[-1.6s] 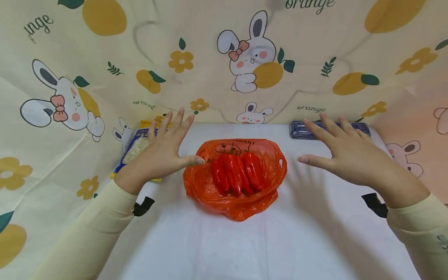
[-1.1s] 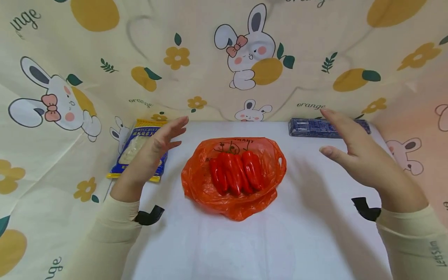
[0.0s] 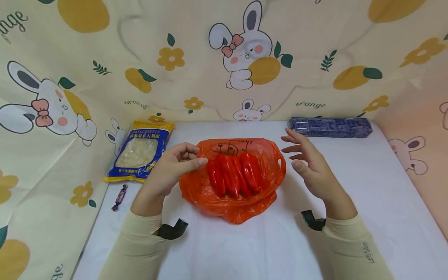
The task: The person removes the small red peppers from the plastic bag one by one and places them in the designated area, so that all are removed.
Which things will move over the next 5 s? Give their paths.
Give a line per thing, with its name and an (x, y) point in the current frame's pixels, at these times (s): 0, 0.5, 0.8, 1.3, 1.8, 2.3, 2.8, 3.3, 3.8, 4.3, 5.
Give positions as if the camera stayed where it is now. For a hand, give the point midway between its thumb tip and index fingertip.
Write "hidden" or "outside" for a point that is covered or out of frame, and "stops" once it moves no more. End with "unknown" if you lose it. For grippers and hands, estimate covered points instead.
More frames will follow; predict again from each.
small red pepper: (251, 171) (251, 171) (251, 171) (251, 171) (251, 171) (248, 171) (251, 171) (253, 167) (267, 162) (286, 165) (296, 175)
left hand: (206, 158) (204, 148) (198, 143) (199, 144) (200, 143) (201, 144) (201, 144) (200, 144) stops
right hand: (291, 142) (286, 139) (289, 137) (275, 144) (253, 158) (248, 166) (252, 163) (258, 157) (274, 149) (292, 153) (302, 162)

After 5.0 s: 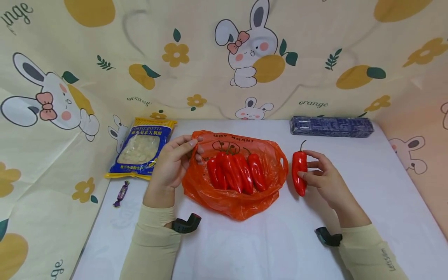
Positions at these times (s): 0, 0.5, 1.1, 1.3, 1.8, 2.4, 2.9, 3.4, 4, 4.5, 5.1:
small red pepper: (300, 173) (300, 176) (297, 180) (295, 183) (292, 182) stops
right hand: (305, 161) (305, 164) (299, 169) (296, 173) (295, 172) (295, 171) (305, 160) (303, 154) (276, 160) (257, 162) (253, 162)

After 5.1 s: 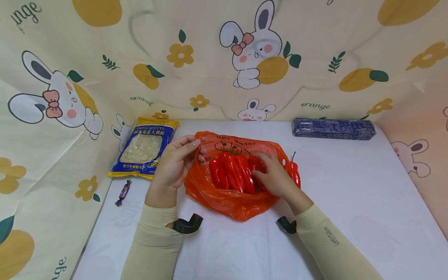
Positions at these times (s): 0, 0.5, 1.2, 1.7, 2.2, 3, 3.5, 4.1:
small red pepper: (256, 169) (254, 170) (255, 172) (257, 172) (271, 163) (304, 173) (316, 178) (311, 184)
right hand: (256, 163) (254, 166) (255, 165) (258, 162) (274, 154) (307, 160) (319, 165) (315, 172)

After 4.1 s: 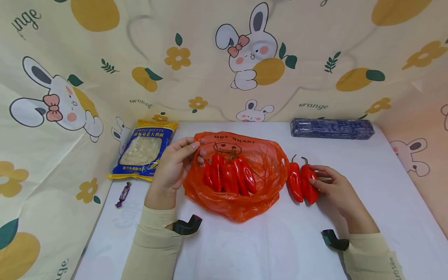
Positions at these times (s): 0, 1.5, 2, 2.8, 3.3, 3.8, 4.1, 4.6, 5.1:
small red pepper: (309, 184) (295, 183) stops
right hand: (313, 172) (317, 162) (303, 159) (253, 172) (245, 164) (246, 167) (246, 169) (248, 166) (252, 165)

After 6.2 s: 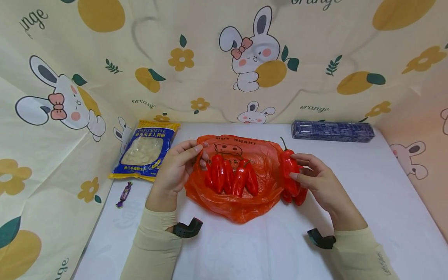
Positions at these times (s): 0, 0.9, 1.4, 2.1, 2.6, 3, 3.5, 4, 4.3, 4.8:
small red pepper: (290, 173) (318, 183) (313, 187) (311, 184) (310, 185) (305, 182) stops
right hand: (294, 164) (322, 174) (317, 177) (314, 174) (316, 174) (322, 167) (308, 165) (279, 169) (262, 172) (245, 177)

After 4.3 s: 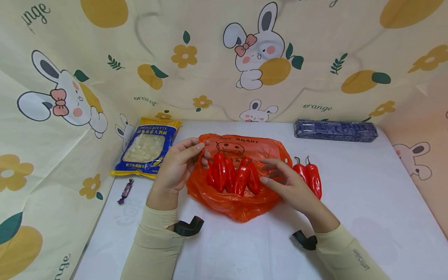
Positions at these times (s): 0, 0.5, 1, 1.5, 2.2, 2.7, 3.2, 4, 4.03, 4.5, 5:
small red pepper: (253, 177) (253, 177) (253, 177) (250, 172) (250, 174) (251, 171) (255, 172) (285, 179) (287, 179) (308, 177) (327, 177)
right hand: (265, 171) (247, 176) (241, 178) (247, 168) (247, 167) (252, 158) (259, 159) (289, 165) (291, 165) (313, 163) (332, 164)

